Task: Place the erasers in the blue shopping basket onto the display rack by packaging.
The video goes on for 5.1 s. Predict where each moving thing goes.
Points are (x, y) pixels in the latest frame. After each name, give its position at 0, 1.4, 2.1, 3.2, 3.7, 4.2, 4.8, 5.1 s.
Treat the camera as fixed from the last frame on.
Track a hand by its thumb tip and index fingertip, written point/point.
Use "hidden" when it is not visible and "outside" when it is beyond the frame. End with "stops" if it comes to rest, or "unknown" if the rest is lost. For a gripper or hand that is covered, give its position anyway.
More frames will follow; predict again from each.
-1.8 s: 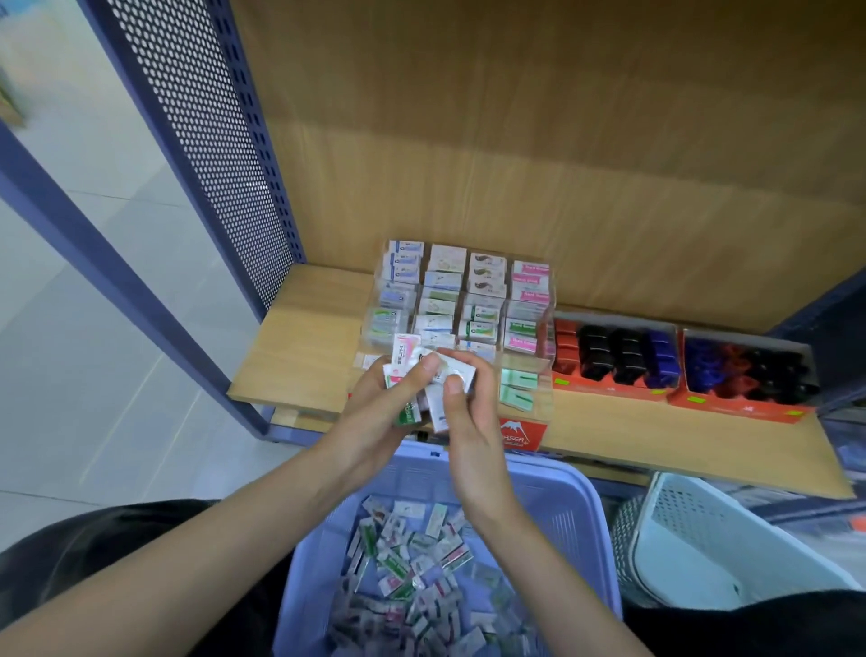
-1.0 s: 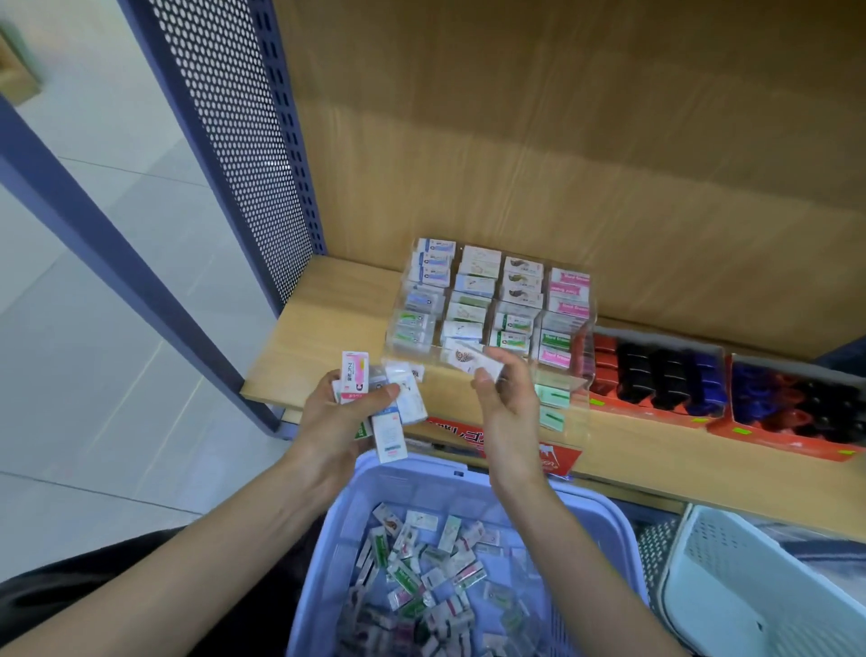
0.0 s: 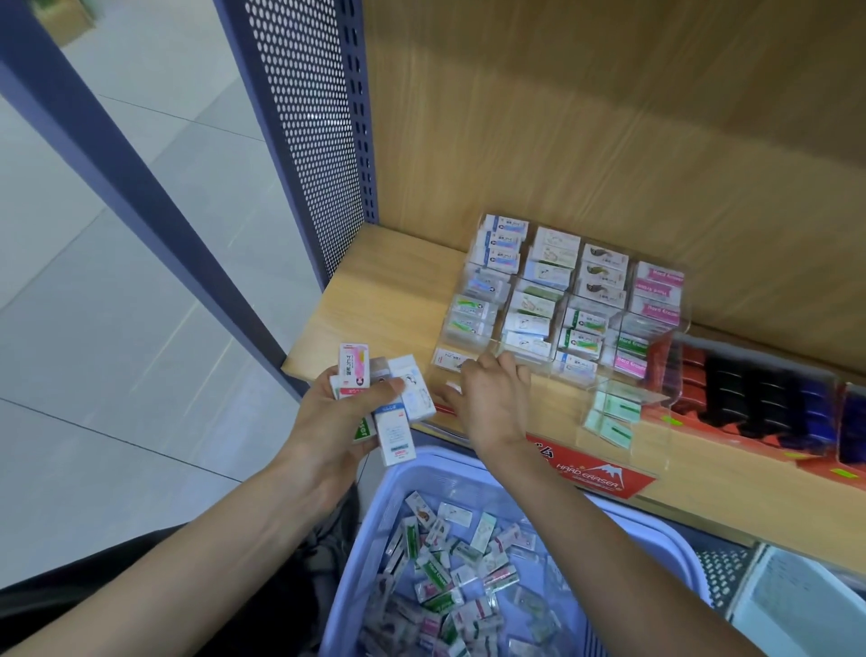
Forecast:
white eraser with pale blue print: (413, 387) (416, 385) (448, 389) (523, 329) (517, 335) (529, 343) stops
white eraser with blue band: (394, 433) (398, 433) (424, 438) (478, 412) (480, 410) (490, 401) (537, 392) (541, 397)
pink and white eraser: (353, 366) (357, 363) (385, 362) (441, 342) (441, 342) (440, 335) (449, 348) (457, 350)
green Hard Eraser: (363, 428) (366, 426) (392, 429) (446, 404) (449, 402) (456, 397) (467, 412) (472, 416)
left hand: (405, 384)/(390, 359) (407, 384)/(390, 361) (438, 388)/(421, 357) (497, 362)/(476, 342) (496, 358)/(472, 338) (498, 348)/(481, 327) (514, 368)/(496, 346) (518, 374)/(502, 348)
right hand: (437, 380)/(465, 380) (449, 410)/(430, 391) (474, 376)/(460, 374) (534, 326)/(533, 326) (534, 331)/(542, 320) (513, 393)/(508, 395) (540, 415)/(539, 396) (540, 411)/(547, 381)

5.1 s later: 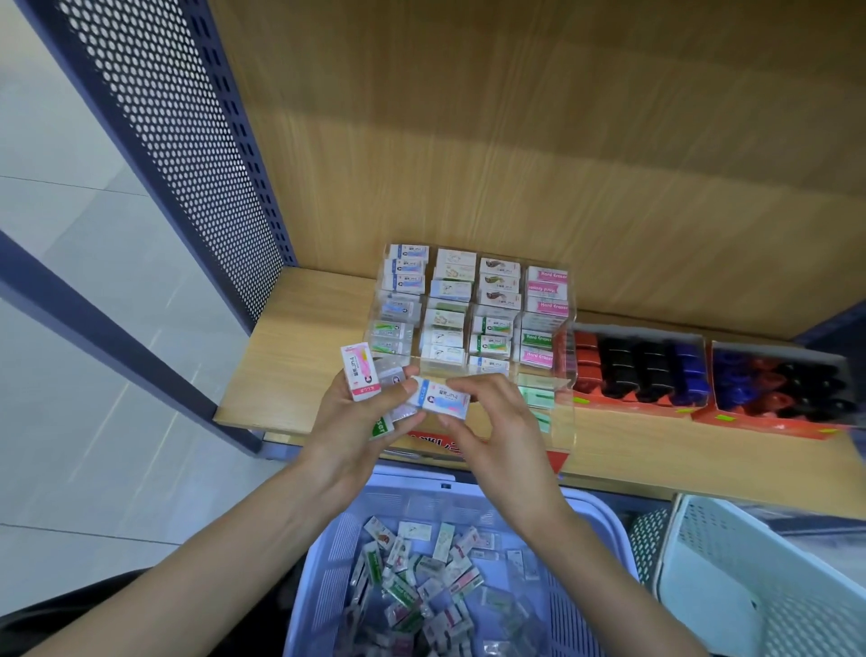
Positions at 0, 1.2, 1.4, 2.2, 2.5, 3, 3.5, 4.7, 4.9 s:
white eraser with blue band: (441, 398) (503, 345) (494, 348) (489, 363) stops
pale lilac eraser: (394, 383) (431, 386) (430, 381) (418, 403) (414, 342) (392, 329) stops
pink and white eraser: (360, 370) (395, 360) (387, 360) (371, 381) (317, 369) (309, 365) (356, 379) (453, 412) (446, 411)
green Hard Eraser: (382, 427) (411, 412) (409, 409) (385, 435) (345, 422) (322, 419) (364, 427) (400, 465) (393, 461)
left hand: (414, 382)/(404, 362) (444, 366)/(439, 358) (438, 372)/(442, 353) (421, 383)/(417, 388) (367, 355)/(360, 369) (318, 338)/(338, 364) (354, 360)/(409, 379) (435, 412)/(439, 421) (429, 408)/(431, 415)
right hand: (440, 411)/(443, 383) (517, 353)/(509, 340) (508, 336)/(495, 336) (429, 389)/(416, 371) (415, 348)/(432, 336) (400, 343)/(416, 329) (375, 383)/(372, 386) (464, 407)/(470, 393) (458, 412)/(464, 396)

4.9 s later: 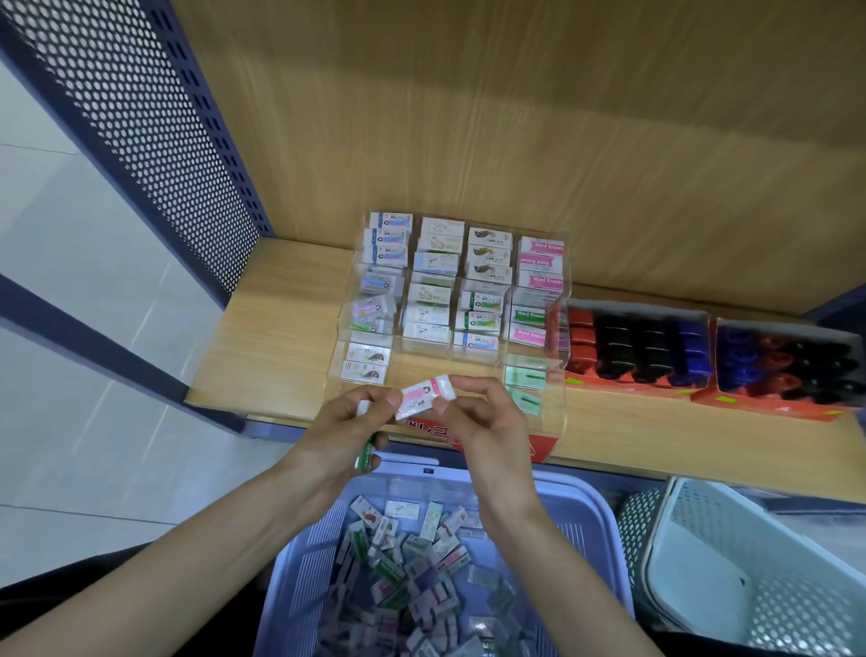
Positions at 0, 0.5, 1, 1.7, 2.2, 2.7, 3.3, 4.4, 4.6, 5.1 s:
pink and white eraser: (424, 397) (440, 383) (474, 336) stops
green Hard Eraser: (364, 451) (375, 448) (381, 422) (403, 397) (461, 394) (530, 308) (526, 357) stops
left hand: (404, 394)/(407, 402) (416, 388)/(418, 392) (393, 396)/(399, 384) (402, 377)/(394, 371) (446, 387)/(433, 379) (424, 418)/(408, 424) (416, 422)/(405, 417) (399, 554)/(387, 506) (403, 565)/(396, 519) (404, 535)/(395, 524)
right hand: (436, 398)/(442, 382) (453, 381)/(458, 362) (472, 321)/(466, 324) (402, 419)/(412, 391) (467, 411)/(470, 386) (545, 334)/(549, 318) (533, 346)/(524, 345) (455, 560)/(428, 506) (454, 569)/(428, 508) (434, 568)/(439, 553)

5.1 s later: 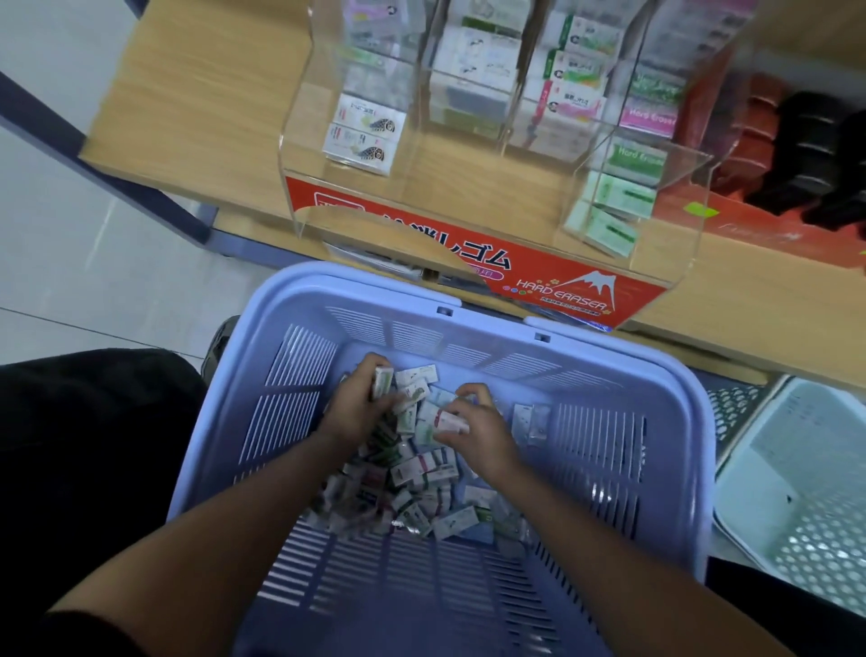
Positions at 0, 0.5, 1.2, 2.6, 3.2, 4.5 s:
pale green and white eraser: (430, 413) (468, 413) (490, 438) (652, 2) (595, 4) (478, 32)
pink and white eraser: (451, 423) (509, 386) (619, 456) (763, 79) (669, 64) (544, 52)
white eraser with orange picture: hidden hidden hidden (549, 59) hidden outside
white eraser with green band: (383, 382) (403, 392) (369, 382) (457, 17) (359, 13) outside
green Hard Eraser: hidden hidden (296, 501) (423, 198) (339, 178) (330, 163)
left hand: (402, 394)/(392, 379) (442, 407)/(437, 395) (467, 422)/(478, 376) (561, 22)/(559, 56) (433, 15)/(436, 30) (449, 0)/(456, 27)
right hand: (434, 433)/(442, 418) (484, 394)/(485, 392) (556, 473)/(584, 401) (658, 78)/(698, 2) (597, 71)/(633, 62) (527, 68)/outside

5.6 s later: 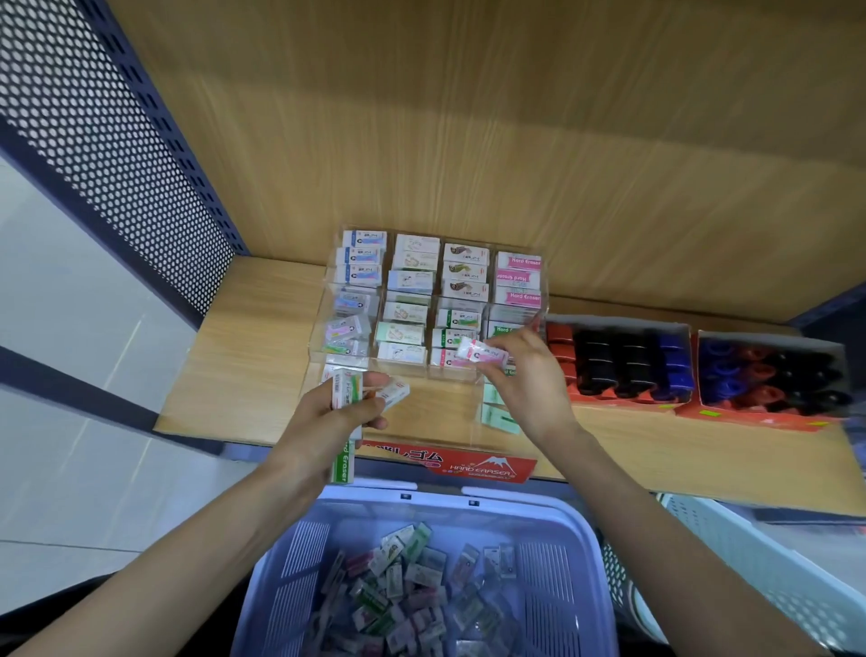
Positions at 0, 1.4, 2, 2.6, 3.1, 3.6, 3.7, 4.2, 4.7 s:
pink and white eraser: (482, 352) (455, 340) stops
white eraser with orange picture: (391, 396) (373, 416) (331, 409) (338, 422) stops
white eraser with green band: (346, 393) (303, 408) (252, 432) (290, 426) (347, 417) (405, 415) (408, 420) (445, 347) (463, 323)
green Hard Eraser: (342, 462) (300, 480) (246, 486) (261, 477) (288, 478) (336, 478) (340, 478) (347, 462) (398, 397)
left hand: (385, 400)/(393, 380) (343, 403)/(339, 388) (255, 405)/(278, 406) (285, 386)/(299, 405) (329, 397)/(330, 396) (382, 410)/(382, 412) (384, 415)/(386, 417) (388, 387)/(391, 389) (409, 339)/(411, 334)
right hand: (479, 361)/(487, 339) (386, 430)/(388, 401) (344, 408)/(338, 390) (342, 388)/(331, 380) (357, 418)/(357, 409) (410, 434)/(412, 401) (416, 437)/(415, 402) (453, 358)/(458, 335) (471, 337)/(479, 315)

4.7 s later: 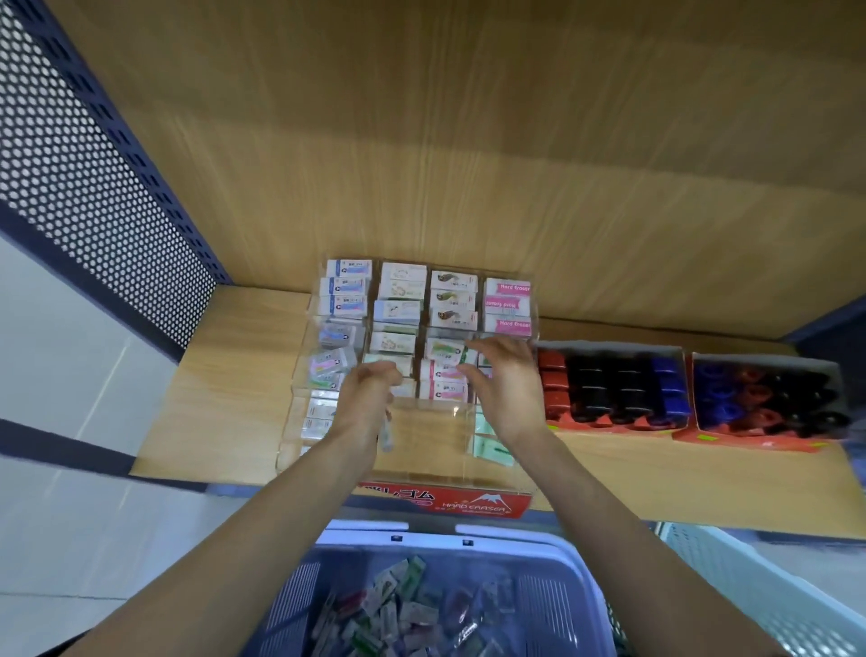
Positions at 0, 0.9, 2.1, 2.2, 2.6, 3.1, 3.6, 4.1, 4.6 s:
green Hard Eraser: (386, 433) (407, 468) (492, 358) stops
left hand: (395, 373)/(399, 368) (396, 447)/(384, 434) (405, 503)/(414, 473) (386, 521)/(397, 488) outside/(384, 599) outside outside outside/(363, 654) outside/(386, 630)
right hand: (461, 368)/(469, 345) (418, 490)/(416, 453) (527, 388)/(517, 375) (521, 368)/(517, 359) (468, 603)/(463, 590) outside outside outside (433, 656)/(447, 645)

